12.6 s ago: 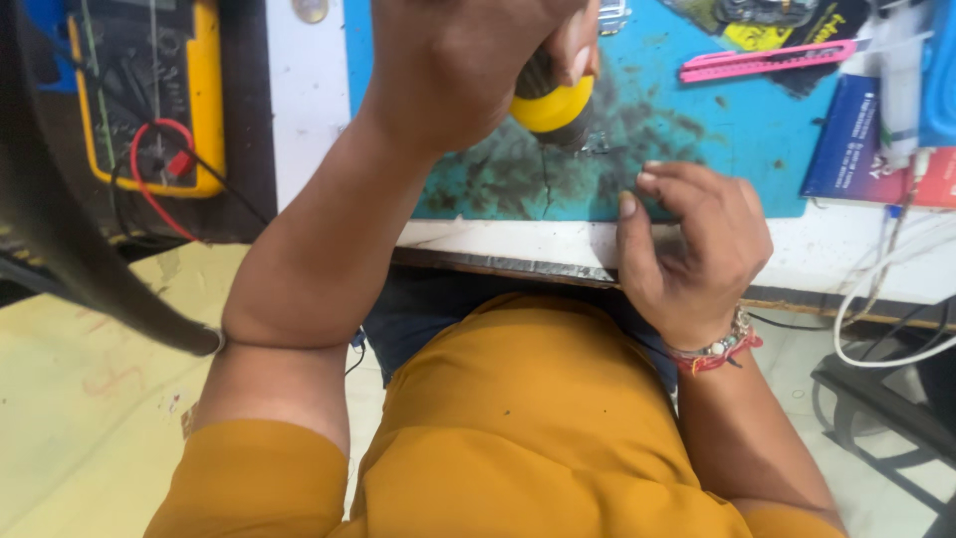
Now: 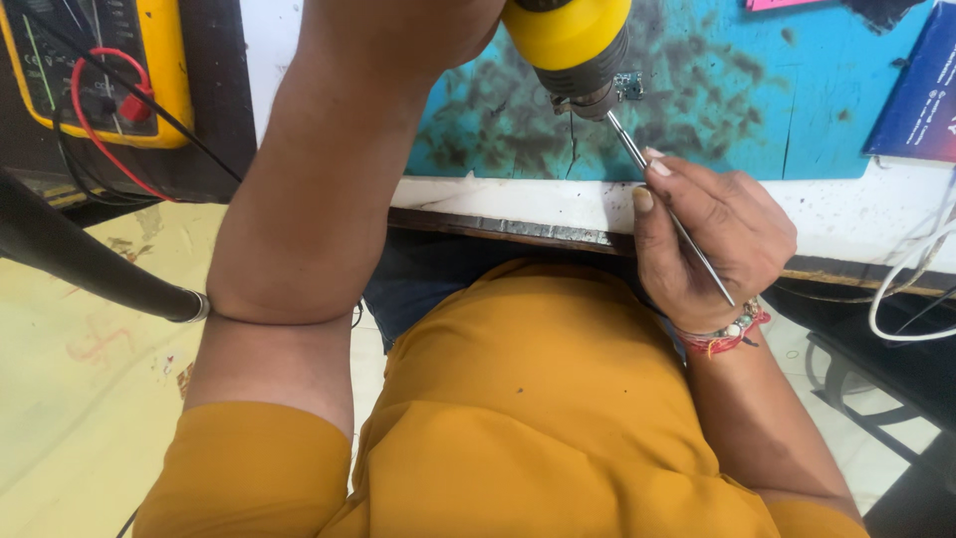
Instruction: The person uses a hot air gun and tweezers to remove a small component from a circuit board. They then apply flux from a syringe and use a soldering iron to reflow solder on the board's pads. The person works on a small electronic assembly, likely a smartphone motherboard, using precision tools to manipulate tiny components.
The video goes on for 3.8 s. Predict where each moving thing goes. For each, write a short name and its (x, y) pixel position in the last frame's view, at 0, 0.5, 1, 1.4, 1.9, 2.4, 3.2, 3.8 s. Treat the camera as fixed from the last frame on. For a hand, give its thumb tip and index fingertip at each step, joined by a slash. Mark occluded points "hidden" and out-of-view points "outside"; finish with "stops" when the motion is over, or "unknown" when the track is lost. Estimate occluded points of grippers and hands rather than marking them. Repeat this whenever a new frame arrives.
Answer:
black and yellow hot air gun: hidden hidden (515, 88) (260, 312) (102, 372) (114, 397) (585, 307) (547, 182)
metal tweezers: (669, 209) (676, 213) (707, 218) (749, 205) (468, 93) (650, 15) outside (906, 154)
small clear plastic bag: hidden hidden hidden (306, 90) (306, 90) (443, 95) (926, 327) (806, 193)
right hand: (646, 175)/(658, 164) (651, 180)/(663, 170) (688, 187)/(708, 172) (721, 181)/(735, 161) (439, 110)/(415, 75) (534, 19)/outside (853, 170)/(937, 68) (761, 143)/(898, 123)

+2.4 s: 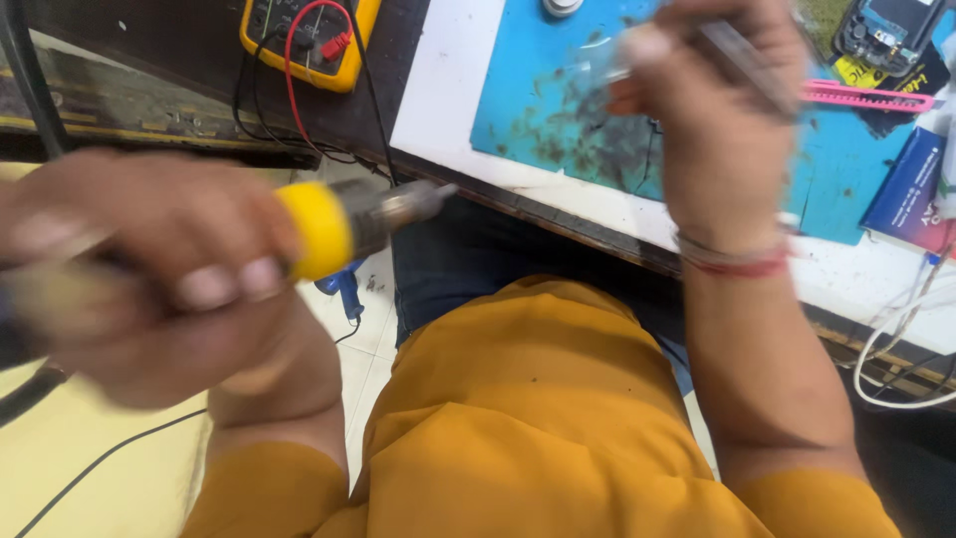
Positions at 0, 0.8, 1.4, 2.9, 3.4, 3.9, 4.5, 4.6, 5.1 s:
black and yellow hot air gun: (311, 230) (697, 216) (668, 139) (682, 6) (682, 32) (665, 30) (684, 25) (678, 26) (654, 20)
metal tweezers: (735, 57) (939, 157) (899, 176) (838, 117) (858, 133) (866, 156) (840, 137) (836, 142) (834, 146)
small clear plastic bag: (597, 70) (849, 184) (773, 135) (729, 117) hidden hidden (716, 124) (712, 122) (700, 102)
left hand: (288, 245)/(230, 208) (817, 219)/(919, 164) (762, 176)/(850, 119) (719, 135)/(747, 130) (698, 156)/(678, 152) (743, 128)/(690, 130) (730, 130)/(680, 137) (725, 131)/(674, 138) (725, 118)/(698, 104)
right hand: (649, 45)/(667, 31) (869, 172)/(923, 119) (801, 156)/(896, 153) (799, 99)/(833, 115) (832, 103)/(856, 122) (812, 137)/(853, 155) (800, 119)/(837, 136) (804, 116)/(837, 137) (826, 110)/(850, 134)

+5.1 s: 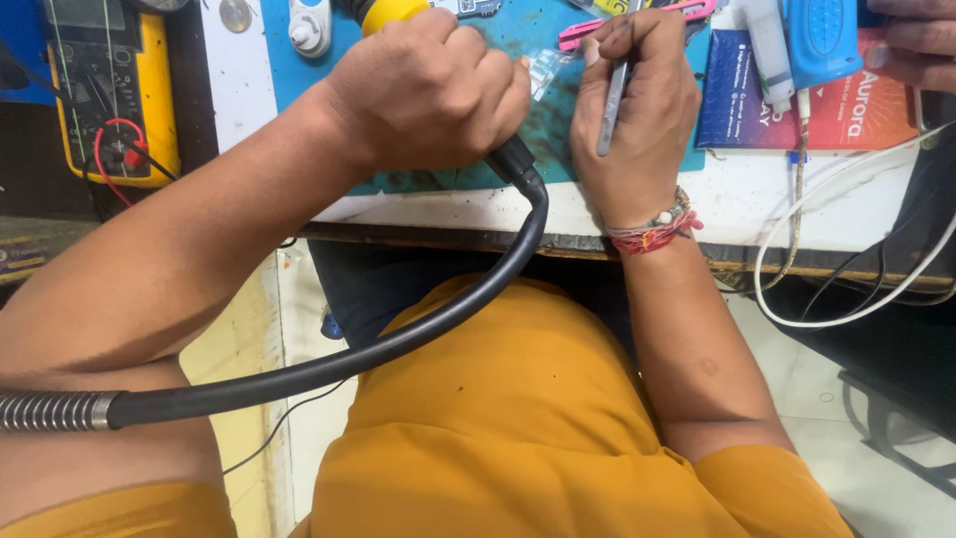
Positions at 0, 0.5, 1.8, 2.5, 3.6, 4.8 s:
black and yellow hot air gun: (394, 15) outside (223, 75) (306, 70) (307, 21) (354, 14)
metal tweezers: (618, 67) (760, 54) (626, 49) (687, 55) (617, 72) (559, 83)
small clear plastic bag: (544, 70) (644, 47) stops
tiny silver charging port: hidden (571, 60) (571, 60) (571, 60) (516, 99) (471, 101)
left hand: (502, 74)/(474, 70) (258, 146)/(234, 127) (54, 28)/(128, 99) outside/(273, 37) outside outside
right hand: (599, 39)/(620, 52) (730, 48)/(747, 41) (608, 62)/(611, 48) (639, 66)/(657, 47) (571, 89)/(585, 70) (512, 96)/(524, 80)

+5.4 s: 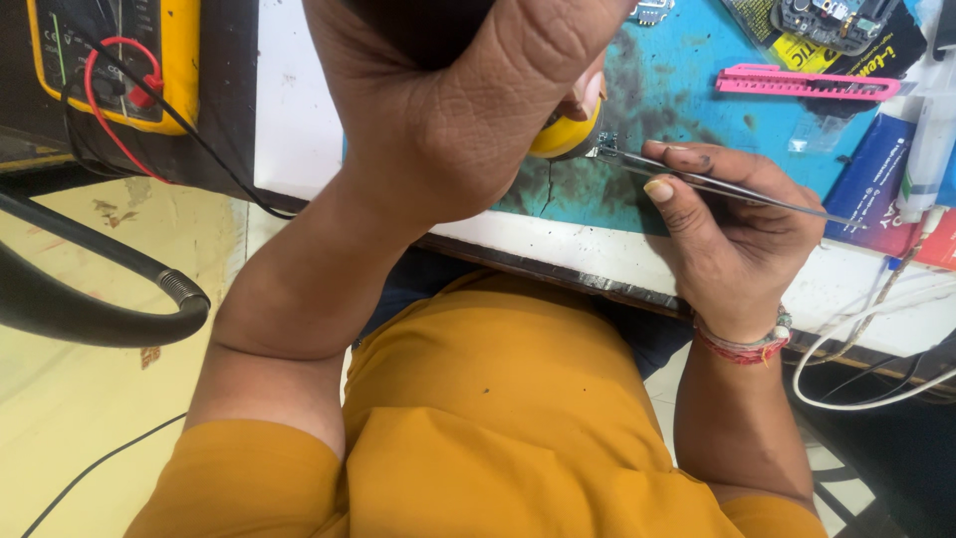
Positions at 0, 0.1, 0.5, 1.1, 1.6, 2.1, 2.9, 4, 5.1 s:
black and yellow hot air gun: (565, 131) (565, 132) (576, 128) (596, 103) (574, 97) (574, 93) (568, 104) (590, 113) (599, 117)
metal tweezers: (729, 188) (729, 189) (728, 186) (699, 234) (701, 234) (702, 237) (702, 236) stops
left hand: outside/(604, 32) (592, 3)/(607, 28) (611, 0)/(616, 34) outside outside outside outside/(654, 8) (663, 1)/(665, 31) outside/(644, 50)
right hand: (656, 178)/(679, 155) (656, 178)/(679, 155) (663, 178)/(687, 156) (642, 198)/(664, 194) (642, 197)/(668, 192) (641, 198)/(669, 193) (642, 195)/(667, 190) (644, 195)/(665, 193) (648, 186)/(669, 184)

